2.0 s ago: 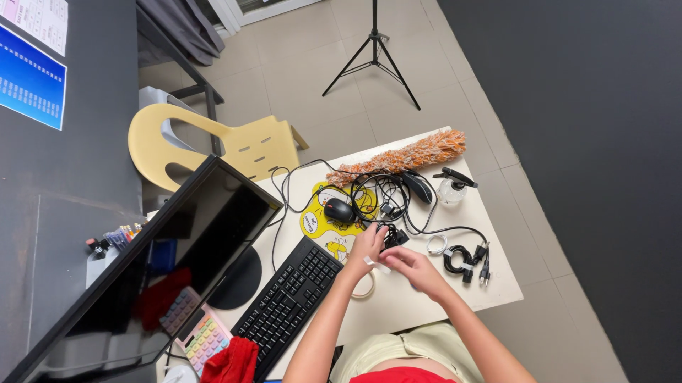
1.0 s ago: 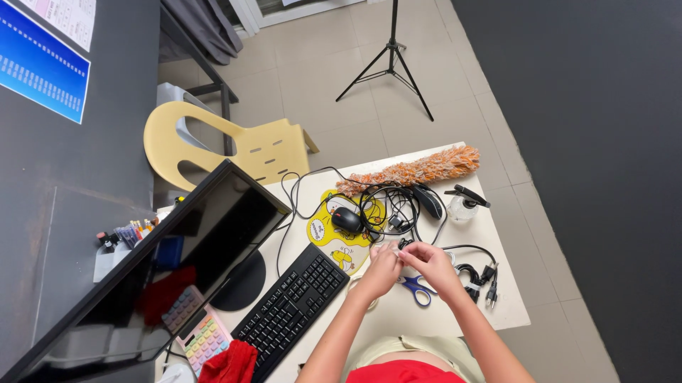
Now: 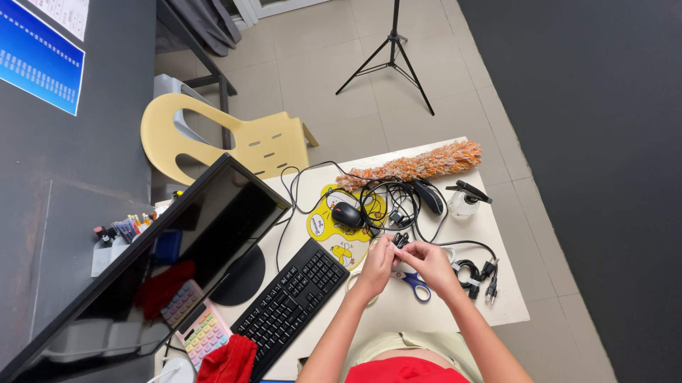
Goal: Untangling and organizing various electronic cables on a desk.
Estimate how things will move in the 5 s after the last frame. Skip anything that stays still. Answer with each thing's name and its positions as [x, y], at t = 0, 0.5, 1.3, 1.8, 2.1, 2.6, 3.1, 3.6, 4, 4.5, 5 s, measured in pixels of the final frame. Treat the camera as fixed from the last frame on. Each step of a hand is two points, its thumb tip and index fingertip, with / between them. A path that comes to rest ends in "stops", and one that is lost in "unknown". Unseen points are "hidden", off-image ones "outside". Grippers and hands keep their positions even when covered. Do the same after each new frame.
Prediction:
small bundled black cable: [400, 244] [397, 243] [393, 241] [398, 252] [399, 257] stops
strip of white tape: [393, 250] [393, 249] [391, 252] [402, 263] [403, 249] [402, 249] [395, 256] [398, 253] [398, 263] [401, 265] [406, 254]
left hand: [392, 243]/[396, 243] [387, 240]/[389, 237] [381, 240]/[383, 236] [395, 264]/[394, 242] [392, 257]/[391, 238] [391, 258]/[390, 243] [382, 253]/[380, 249] [387, 260]/[386, 254] [392, 267]/[388, 254] [395, 269]/[390, 256] [393, 264]/[385, 251]
right hand: [400, 253]/[400, 257] [400, 254]/[396, 251] [397, 259]/[394, 257] [408, 254]/[404, 253] [411, 253]/[407, 251] [405, 257]/[403, 255] [408, 261]/[406, 263] [409, 260]/[405, 262] [403, 261]/[399, 264] [407, 261]/[400, 263] [411, 259]/[412, 249]

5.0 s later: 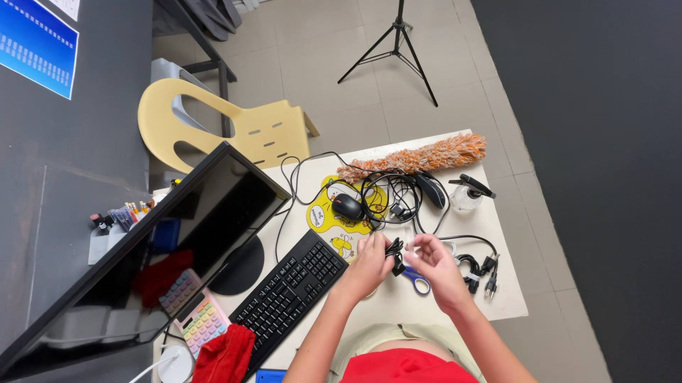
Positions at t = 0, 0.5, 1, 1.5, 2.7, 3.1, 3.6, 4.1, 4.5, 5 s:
strip of white tape: [406, 250] [392, 241] [393, 239] [397, 245] [395, 248] [393, 248] [389, 249] [391, 263] stops
left hand: [392, 259]/[385, 246] [390, 260]/[383, 245] [393, 260]/[382, 250] [395, 260]/[387, 257] [396, 255]/[393, 256] [394, 254]/[392, 258] [391, 251]/[386, 255] [388, 259]/[384, 258] [386, 256]/[389, 250] [383, 257]/[383, 259]
right hand: [411, 255]/[412, 245] [394, 262]/[403, 236] [397, 256]/[406, 238] [401, 259]/[406, 243] [402, 254]/[399, 255] [399, 254]/[399, 256] [400, 260]/[407, 252] [400, 259]/[399, 232] [396, 275]/[386, 244] [399, 266]/[386, 241]

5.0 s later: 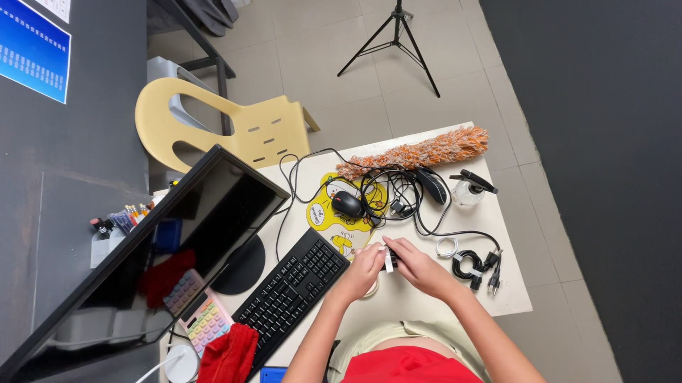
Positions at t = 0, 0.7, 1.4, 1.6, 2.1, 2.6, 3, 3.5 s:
small bundled black cable: [392, 256] [387, 263] [386, 251] [385, 249] stops
strip of white tape: [388, 260] [384, 257] [390, 249] [388, 249] [387, 251] [388, 245] [386, 247] [391, 243]

